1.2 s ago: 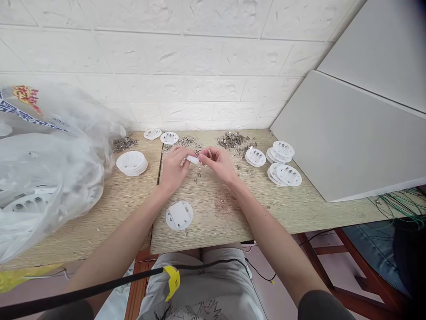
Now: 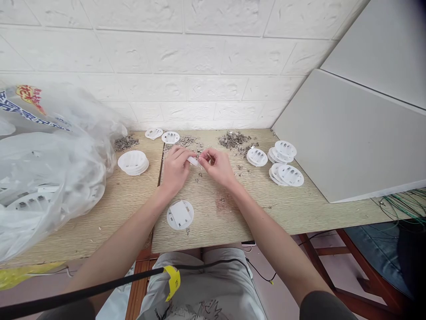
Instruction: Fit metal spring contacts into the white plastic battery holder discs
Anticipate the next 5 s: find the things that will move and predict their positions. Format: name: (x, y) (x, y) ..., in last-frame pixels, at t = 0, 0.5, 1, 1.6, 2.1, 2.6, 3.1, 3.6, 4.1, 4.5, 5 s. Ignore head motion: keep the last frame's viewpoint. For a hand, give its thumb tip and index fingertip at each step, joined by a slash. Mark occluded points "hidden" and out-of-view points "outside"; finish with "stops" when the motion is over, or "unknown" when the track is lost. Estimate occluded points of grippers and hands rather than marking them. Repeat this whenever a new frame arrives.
white plastic battery holder disc: (194, 161) (193, 162) (193, 162) (194, 162) (197, 162) (199, 164) (199, 165) (199, 167) stops
left hand: (188, 157)/(198, 158) (185, 159)/(198, 146) (186, 160)/(198, 148) (186, 157)/(201, 151) (197, 159)/(199, 149) (206, 159)/(203, 156) (205, 156)/(201, 158) (202, 153)/(200, 160) (204, 155)/(204, 161) (205, 154)/(204, 161) (204, 154)/(201, 163)
right hand: (198, 158)/(201, 162) (199, 160)/(202, 163) (201, 161)/(201, 166) (197, 161)/(201, 164) (207, 149)/(208, 151) (203, 155)/(203, 158) (201, 156)/(203, 158) stops

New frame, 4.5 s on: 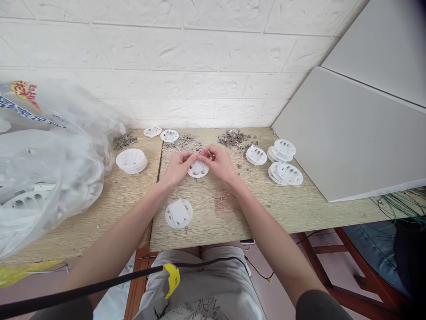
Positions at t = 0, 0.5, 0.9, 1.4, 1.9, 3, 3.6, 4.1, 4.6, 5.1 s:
white plastic battery holder disc: (198, 166) (198, 167) (199, 166) (197, 167) (201, 159) (194, 148) (197, 152) (200, 155) (200, 158) (199, 160)
left hand: (203, 153)/(202, 159) (202, 153)/(200, 162) (204, 155)/(204, 158) (203, 159)/(201, 159) (201, 153)/(203, 151) (187, 143)/(194, 145) (195, 148)/(198, 149) (201, 153)/(203, 151) (203, 157)/(207, 157) (203, 157)/(206, 157)
right hand: (198, 156)/(201, 158) (199, 157)/(201, 159) (199, 157)/(201, 155) (198, 158)/(200, 157) (204, 150)/(204, 148) (206, 141)/(201, 147) (207, 145)/(207, 151) (203, 152)/(203, 156) (204, 154)/(203, 160) (204, 156)/(203, 161)

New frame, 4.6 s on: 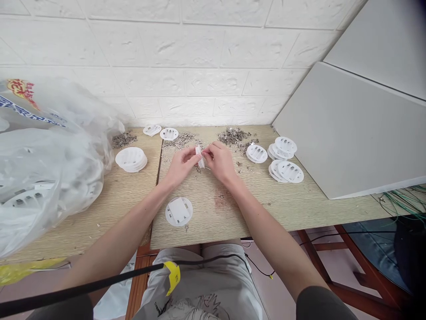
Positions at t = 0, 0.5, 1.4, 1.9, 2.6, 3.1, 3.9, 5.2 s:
white plastic battery holder disc: (200, 156) (199, 158) (198, 153) (198, 157) (198, 153) (197, 154) (196, 152) (181, 152)
left hand: (203, 155)/(207, 155) (203, 155)/(206, 155) (197, 146)/(200, 152) (199, 150)/(204, 155) (197, 146)/(201, 155) (195, 145)/(200, 154) (192, 142)/(197, 154) (183, 144)/(182, 143)
right hand: (204, 153)/(203, 158) (204, 155)/(203, 159) (205, 154)/(203, 155) (205, 156)/(202, 160) (205, 154)/(203, 159) (203, 154)/(200, 159) (204, 152)/(200, 154) (189, 170)/(195, 172)

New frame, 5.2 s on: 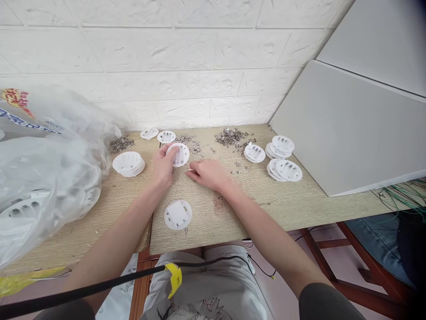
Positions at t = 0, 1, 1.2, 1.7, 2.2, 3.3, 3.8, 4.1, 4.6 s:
white plastic battery holder disc: (178, 155) (191, 165) (190, 164) (190, 166) (191, 177) (190, 180) (190, 181) (191, 179) (190, 168)
thin wooden stick: (189, 170) (202, 154) (200, 154) (198, 157) (201, 161) (199, 164) (198, 164) (199, 162) (201, 155)
left hand: (180, 146)/(179, 146) (199, 155)/(195, 156) (199, 155)/(194, 154) (194, 159)/(194, 158) (195, 172)/(195, 169) (192, 176)/(192, 175) (191, 178)/(190, 175) (194, 172)/(192, 170) (198, 158)/(196, 159)
right hand: (187, 172)/(194, 174) (195, 154)/(195, 155) (194, 155)/(195, 158) (196, 161)/(193, 155) (197, 172)/(197, 173) (198, 176)/(201, 174) (198, 176)/(201, 173) (196, 173)/(198, 171) (195, 159)/(196, 160)

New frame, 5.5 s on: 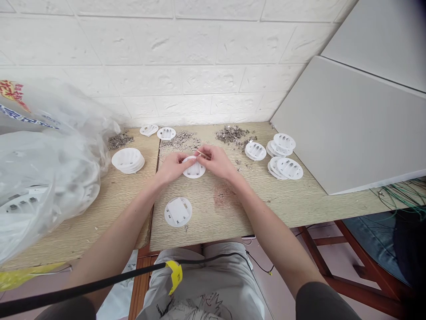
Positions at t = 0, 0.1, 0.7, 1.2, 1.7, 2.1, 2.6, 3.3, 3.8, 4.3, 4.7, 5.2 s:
white plastic battery holder disc: (194, 167) (196, 168) (199, 170) (199, 172) (194, 162) (181, 148) stops
thin wooden stick: (201, 153) (203, 154) (204, 159) (203, 161) (199, 163) (195, 165) (191, 167) (195, 167) (197, 162) (198, 155) (199, 154) (201, 155)
left hand: (202, 159)/(197, 165) (200, 161)/(196, 168) (198, 164)/(198, 165) (197, 166)/(196, 167) (196, 152)/(195, 158) (177, 138)/(177, 147) stops
right hand: (198, 159)/(196, 159) (200, 161)/(197, 161) (203, 164)/(201, 164) (202, 163)/(203, 163) (197, 149)/(197, 151) (181, 173)/(188, 170) (189, 169)/(191, 172) (194, 173)/(194, 173) (195, 163)/(196, 166) (202, 155)/(195, 156) (204, 153)/(197, 152) (204, 154)/(200, 155)

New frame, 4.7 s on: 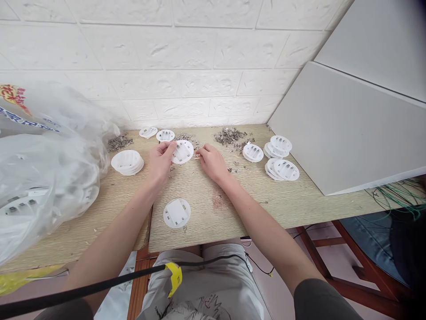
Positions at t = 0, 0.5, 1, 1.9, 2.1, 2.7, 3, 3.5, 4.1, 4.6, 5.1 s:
white plastic battery holder disc: (182, 152) (183, 152) (183, 153) (185, 154) (187, 155) (192, 163) (195, 165) stops
thin wooden stick: (198, 156) (200, 157) (201, 155) (203, 152) (205, 150) (205, 153) (204, 154) (203, 155) (201, 158) stops
left hand: (179, 140)/(178, 149) (178, 141)/(178, 149) (179, 141)/(178, 149) (183, 143)/(182, 151) (185, 146)/(185, 152) (194, 151)/(193, 158) (199, 155)/(196, 158) (198, 154)/(196, 158) (201, 160)/(199, 160) stops
right hand: (203, 155)/(196, 154) (203, 156)/(199, 157) (204, 156)/(198, 156) (204, 152)/(198, 152) (205, 149)/(199, 150) (193, 151)/(192, 152) (193, 153)/(191, 152) (193, 154)/(191, 154) stops

